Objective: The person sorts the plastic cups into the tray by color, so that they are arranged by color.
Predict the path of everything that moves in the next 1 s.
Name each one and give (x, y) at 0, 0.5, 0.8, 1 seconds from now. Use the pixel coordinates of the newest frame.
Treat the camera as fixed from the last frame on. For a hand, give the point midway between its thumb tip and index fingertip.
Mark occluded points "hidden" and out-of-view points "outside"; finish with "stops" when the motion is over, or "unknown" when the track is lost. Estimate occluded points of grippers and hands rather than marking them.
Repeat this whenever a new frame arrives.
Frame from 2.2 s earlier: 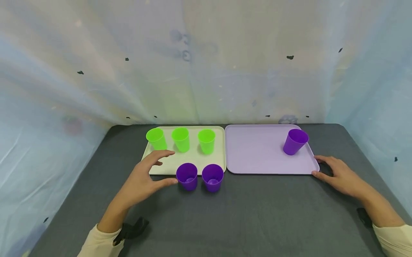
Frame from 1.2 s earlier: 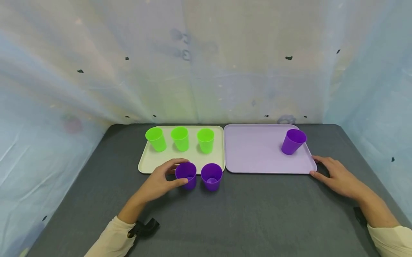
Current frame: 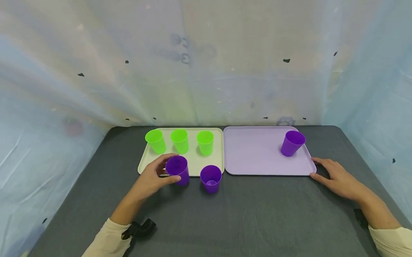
purple plastic cup: (178, 170) (167, 164) (169, 162) (176, 158)
left hand: (177, 167) (165, 159) (166, 157) (175, 153)

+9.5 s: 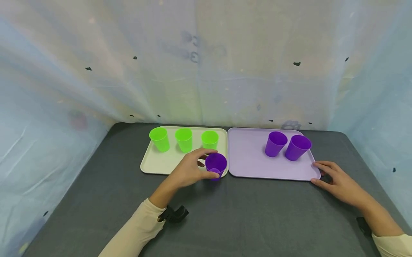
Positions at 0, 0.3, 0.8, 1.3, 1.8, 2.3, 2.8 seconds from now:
purple plastic cup: (216, 166) (218, 164) (226, 157) (234, 153) (237, 149) (243, 148) (245, 142)
left hand: (216, 165) (218, 161) (227, 155) (235, 151) (239, 148) (245, 145) (248, 137)

